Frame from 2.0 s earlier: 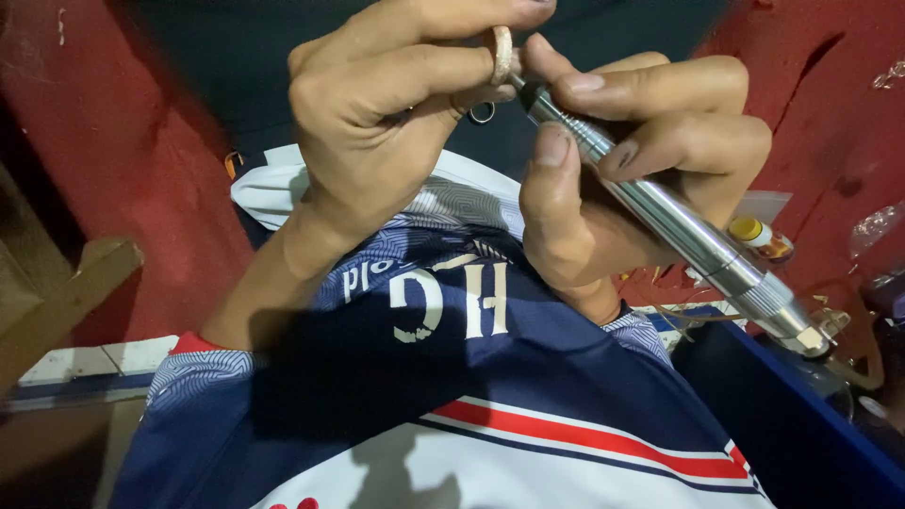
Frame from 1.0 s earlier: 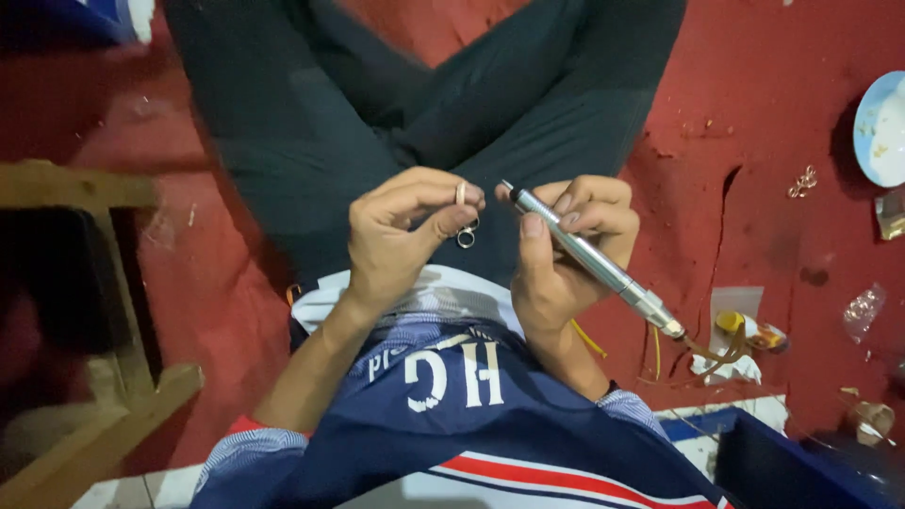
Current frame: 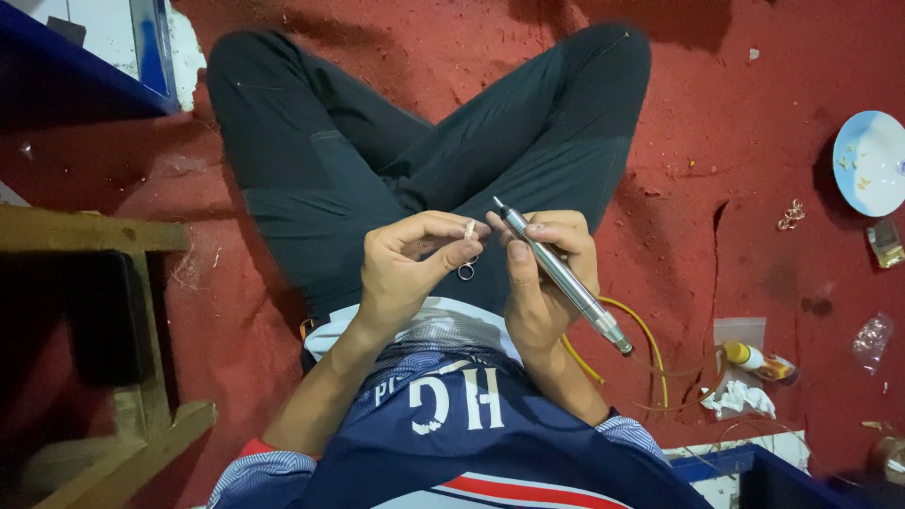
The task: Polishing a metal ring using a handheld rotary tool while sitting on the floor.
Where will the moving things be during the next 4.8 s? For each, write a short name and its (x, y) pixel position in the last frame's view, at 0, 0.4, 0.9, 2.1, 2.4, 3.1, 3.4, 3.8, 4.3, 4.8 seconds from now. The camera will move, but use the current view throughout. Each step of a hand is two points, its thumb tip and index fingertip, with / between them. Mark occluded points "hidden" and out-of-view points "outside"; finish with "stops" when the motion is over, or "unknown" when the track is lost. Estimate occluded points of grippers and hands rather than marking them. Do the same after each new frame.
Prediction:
rose-gold metal ring: (470, 229) (469, 228) (467, 226) (463, 231) (465, 231) (465, 231) (461, 220) (451, 113) (458, 49) (458, 76)
silver handheld rotary tool: (563, 276) (562, 275) (567, 276) (568, 273) (568, 272) (567, 272) (565, 267) (559, 155) (584, 90) (606, 106)
left hand: (479, 250)/(478, 232) (479, 248)/(478, 230) (476, 247)/(474, 234) (473, 250)/(475, 235) (476, 251)/(475, 235) (477, 252)/(475, 238) (471, 239)/(471, 229) (464, 131)/(462, 112) (476, 70)/(473, 45) (477, 96)/(476, 71)
right hand: (518, 241)/(531, 231) (519, 239)/(530, 232) (526, 239)/(536, 232) (527, 239)/(535, 233) (528, 238)/(534, 233) (528, 238)/(534, 233) (526, 234)/(532, 229) (515, 115)/(523, 116) (520, 51)/(545, 37) (559, 80)/(555, 65)

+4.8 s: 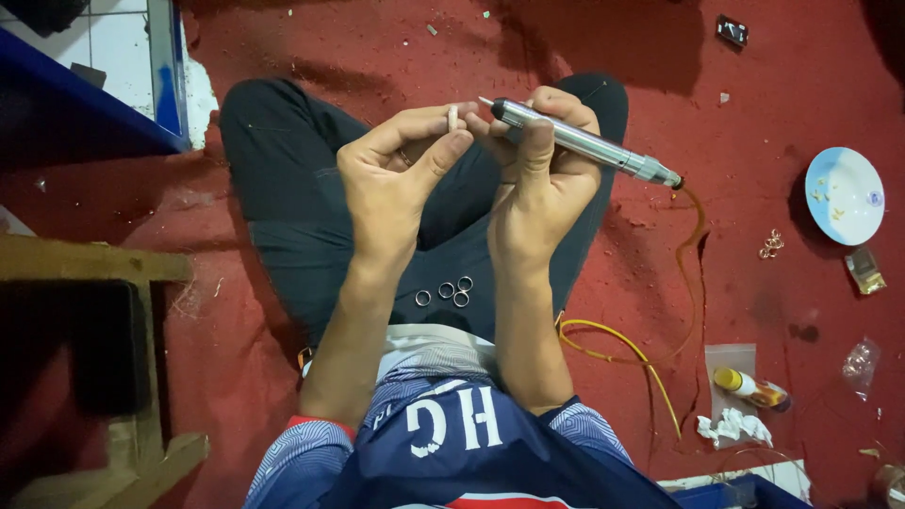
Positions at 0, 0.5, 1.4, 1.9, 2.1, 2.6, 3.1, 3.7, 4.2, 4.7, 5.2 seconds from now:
rose-gold metal ring: (452, 117) (456, 122) (455, 126) (455, 127) (457, 127) (457, 129) (457, 129) (461, 109) (483, 37) outside outside
silver handheld rotary tool: (583, 143) (583, 150) (574, 157) (574, 157) (574, 157) (576, 157) (579, 156) (584, 138) (649, 61) outside outside
left hand: (470, 134)/(468, 113) (476, 142)/(472, 119) (474, 146)/(466, 126) (474, 144)/(468, 126) (472, 145)/(469, 128) (474, 146)/(469, 127) (476, 146)/(471, 127) (478, 130)/(473, 111) (508, 75)/(491, 43) outside outside
right hand: (541, 121)/(537, 108) (534, 121)/(539, 118) (521, 129)/(534, 126) (524, 126)/(535, 125) (521, 129)/(535, 123) (522, 126)/(537, 125) (526, 127)/(538, 125) (531, 106)/(542, 107) (561, 40)/(608, 29) outside outside

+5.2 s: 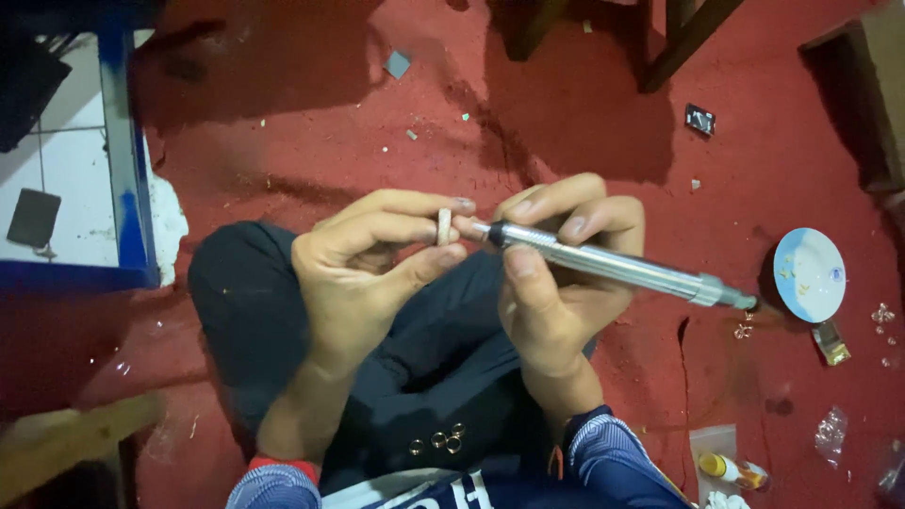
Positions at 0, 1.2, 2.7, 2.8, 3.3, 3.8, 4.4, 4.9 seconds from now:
rose-gold metal ring: (443, 226) (428, 186) (438, 204) (439, 205) (436, 201) (431, 201) (418, 202) (416, 204)
silver handheld rotary tool: (615, 264) (585, 190) (566, 278) (563, 284) (555, 281) (550, 281) (544, 279) (535, 289)
left hand: (466, 251)/(447, 239) (447, 210)/(428, 202) (451, 221)/(440, 206) (450, 222)/(442, 208) (446, 220)/(436, 211) (443, 215)/(434, 202) (438, 206)/(432, 201) (435, 213)/(424, 203)
right hand: (519, 244)/(571, 239) (500, 184)/(543, 172) (475, 243)/(535, 240) (470, 242)/(530, 243) (461, 240)/(515, 241) (460, 241)/(510, 242) (459, 242)/(505, 245) (449, 250)/(490, 251)

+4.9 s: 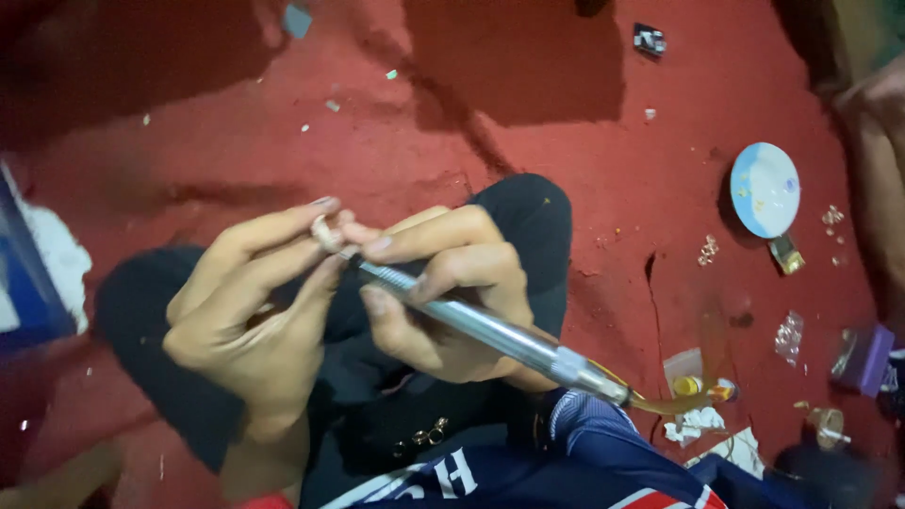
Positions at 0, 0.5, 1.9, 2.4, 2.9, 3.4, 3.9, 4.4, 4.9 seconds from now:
rose-gold metal ring: (325, 233) (331, 234) (335, 228) (335, 234) (336, 237) stops
silver handheld rotary tool: (484, 327) (483, 327) (511, 282) (480, 335) (474, 335) stops
left hand: (353, 238)/(335, 231) (356, 241)/(341, 235) (380, 241)/(327, 221) (353, 237)/(337, 227) stops
right hand: (373, 293)/(422, 290) (375, 288)/(436, 280) (429, 256)/(491, 243) (387, 295)/(453, 290) (376, 292)/(435, 290) stops

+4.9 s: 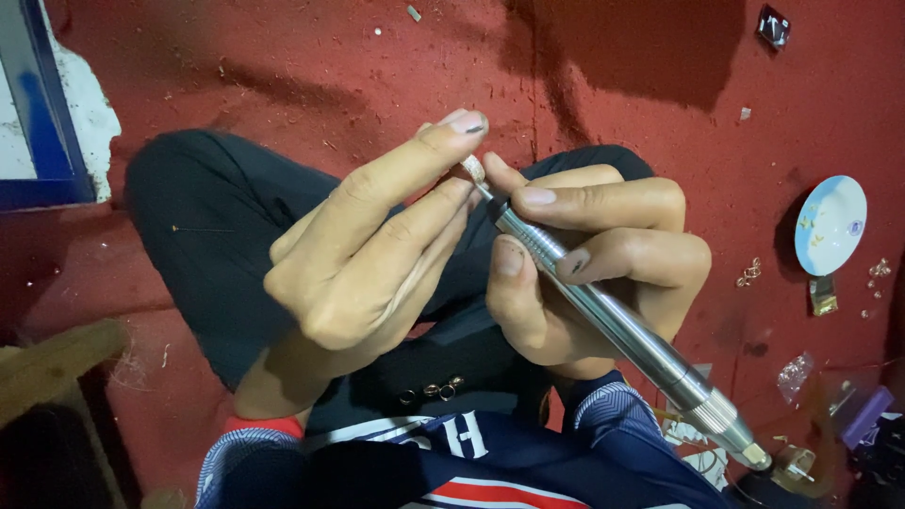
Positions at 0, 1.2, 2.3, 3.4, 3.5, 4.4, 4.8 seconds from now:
rose-gold metal ring: (474, 170) (476, 164) (473, 167) (470, 168) (471, 169) (467, 161) (462, 151)
silver handheld rotary tool: (622, 324) (647, 321) (621, 322) (623, 323) (623, 324) (635, 309) (637, 303)
left hand: (483, 174)/(475, 175) (491, 178)/(477, 151) (491, 179)/(473, 175) (493, 180)/(474, 169) (494, 183)/(476, 172) (493, 180)/(473, 168) (479, 162)/(465, 162)
right hand: (503, 243)/(583, 259) (545, 250)/(628, 260) (510, 246)/(587, 261) (516, 243)/(587, 261) (516, 240)/(590, 260) (541, 237)/(618, 245) (551, 241)/(623, 247)

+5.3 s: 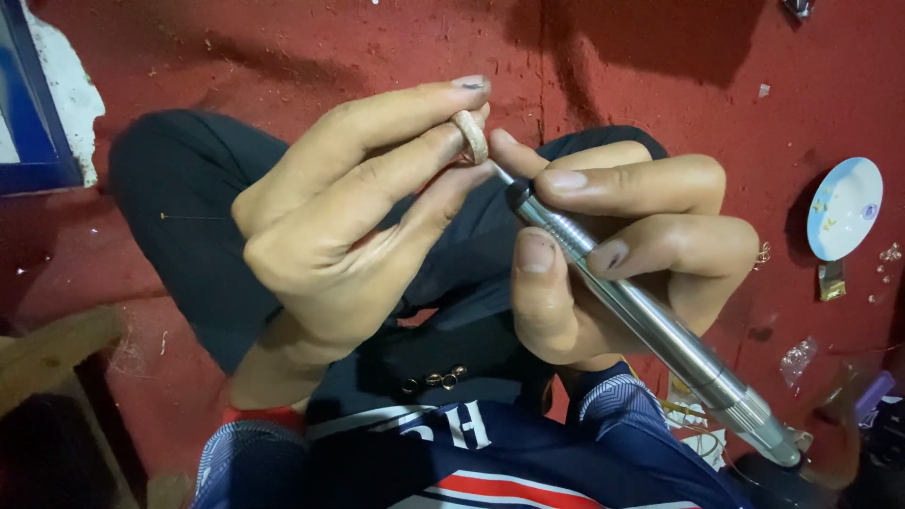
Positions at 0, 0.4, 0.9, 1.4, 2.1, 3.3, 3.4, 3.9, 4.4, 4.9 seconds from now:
left hand: (495, 151)/(471, 125) (496, 155)/(474, 136) (508, 144)/(485, 141) (510, 138)/(492, 137) (503, 148)/(487, 145) (504, 167)/(487, 143) (502, 167)/(483, 141) (501, 161)/(484, 150) (504, 162)/(477, 142) (502, 160)/(486, 144)
right hand: (537, 240)/(620, 250) (516, 234)/(599, 251) (526, 230)/(609, 245) (532, 226)/(615, 248) (539, 223)/(622, 244) (529, 230)/(612, 246) (526, 229)/(610, 246) (537, 225)/(621, 241) stops

